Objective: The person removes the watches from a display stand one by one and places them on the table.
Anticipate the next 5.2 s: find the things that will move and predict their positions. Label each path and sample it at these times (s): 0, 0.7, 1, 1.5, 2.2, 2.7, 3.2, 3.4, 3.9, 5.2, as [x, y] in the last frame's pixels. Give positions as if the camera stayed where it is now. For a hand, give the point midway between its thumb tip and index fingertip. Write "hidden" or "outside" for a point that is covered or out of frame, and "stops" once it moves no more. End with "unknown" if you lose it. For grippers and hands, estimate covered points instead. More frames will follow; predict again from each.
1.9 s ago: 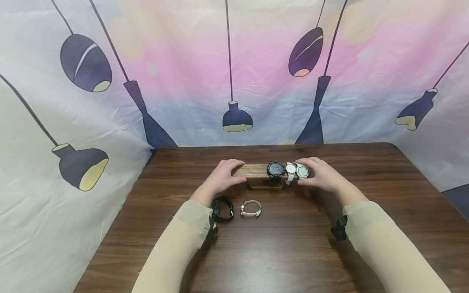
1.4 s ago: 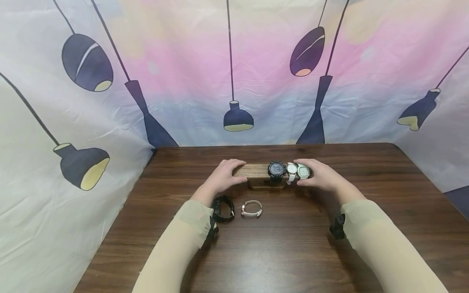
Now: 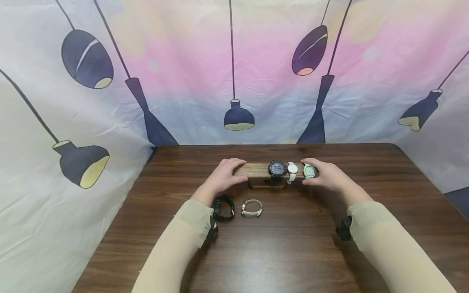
mint green digital watch: [309, 172] [316, 174] [318, 177] [318, 182] [316, 182] [315, 186] [306, 191] [301, 192] [293, 196] [277, 205]
right hand: [297, 171] [305, 173] [307, 176] [309, 183] [308, 183] [306, 188] [299, 193] [294, 195] [285, 198] [268, 208]

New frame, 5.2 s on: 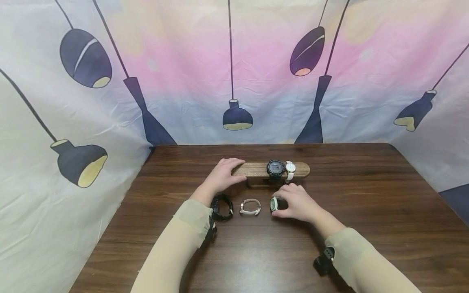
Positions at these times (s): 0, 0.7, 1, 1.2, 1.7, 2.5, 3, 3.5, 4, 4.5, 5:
right hand: [267, 207] [265, 208] [265, 205] [269, 202] [275, 194] [287, 177] [287, 172] [285, 169] [283, 169] stops

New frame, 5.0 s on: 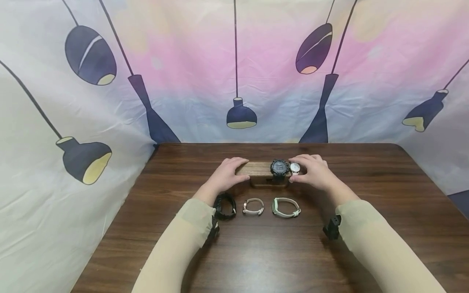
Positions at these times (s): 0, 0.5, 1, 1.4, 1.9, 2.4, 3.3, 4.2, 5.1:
white round-faced analog watch: [295, 168] [295, 168] [295, 168] [295, 168] [302, 169] [307, 169] [312, 170] [316, 170] [322, 174]
right hand: [285, 170] [284, 169] [284, 170] [285, 170] [291, 170] [296, 170] [300, 169] [304, 170] [311, 174]

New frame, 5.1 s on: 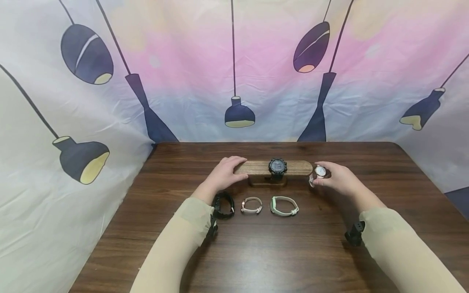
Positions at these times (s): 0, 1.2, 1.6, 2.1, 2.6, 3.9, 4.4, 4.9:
white round-faced analog watch: [320, 173] [321, 183] [318, 188] [314, 193] [311, 199] [311, 206] stops
right hand: [309, 172] [313, 185] [310, 191] [306, 196] [304, 201] [303, 209] [301, 210] [303, 206]

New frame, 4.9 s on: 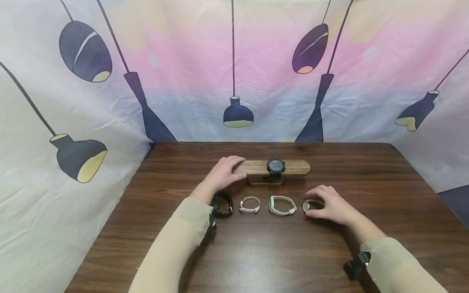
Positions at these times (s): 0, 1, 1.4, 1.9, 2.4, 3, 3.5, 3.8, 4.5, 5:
right hand: [301, 205] [302, 187] [301, 181] [298, 174] [291, 170] [285, 168] [279, 167] [276, 167] [273, 167] [271, 167]

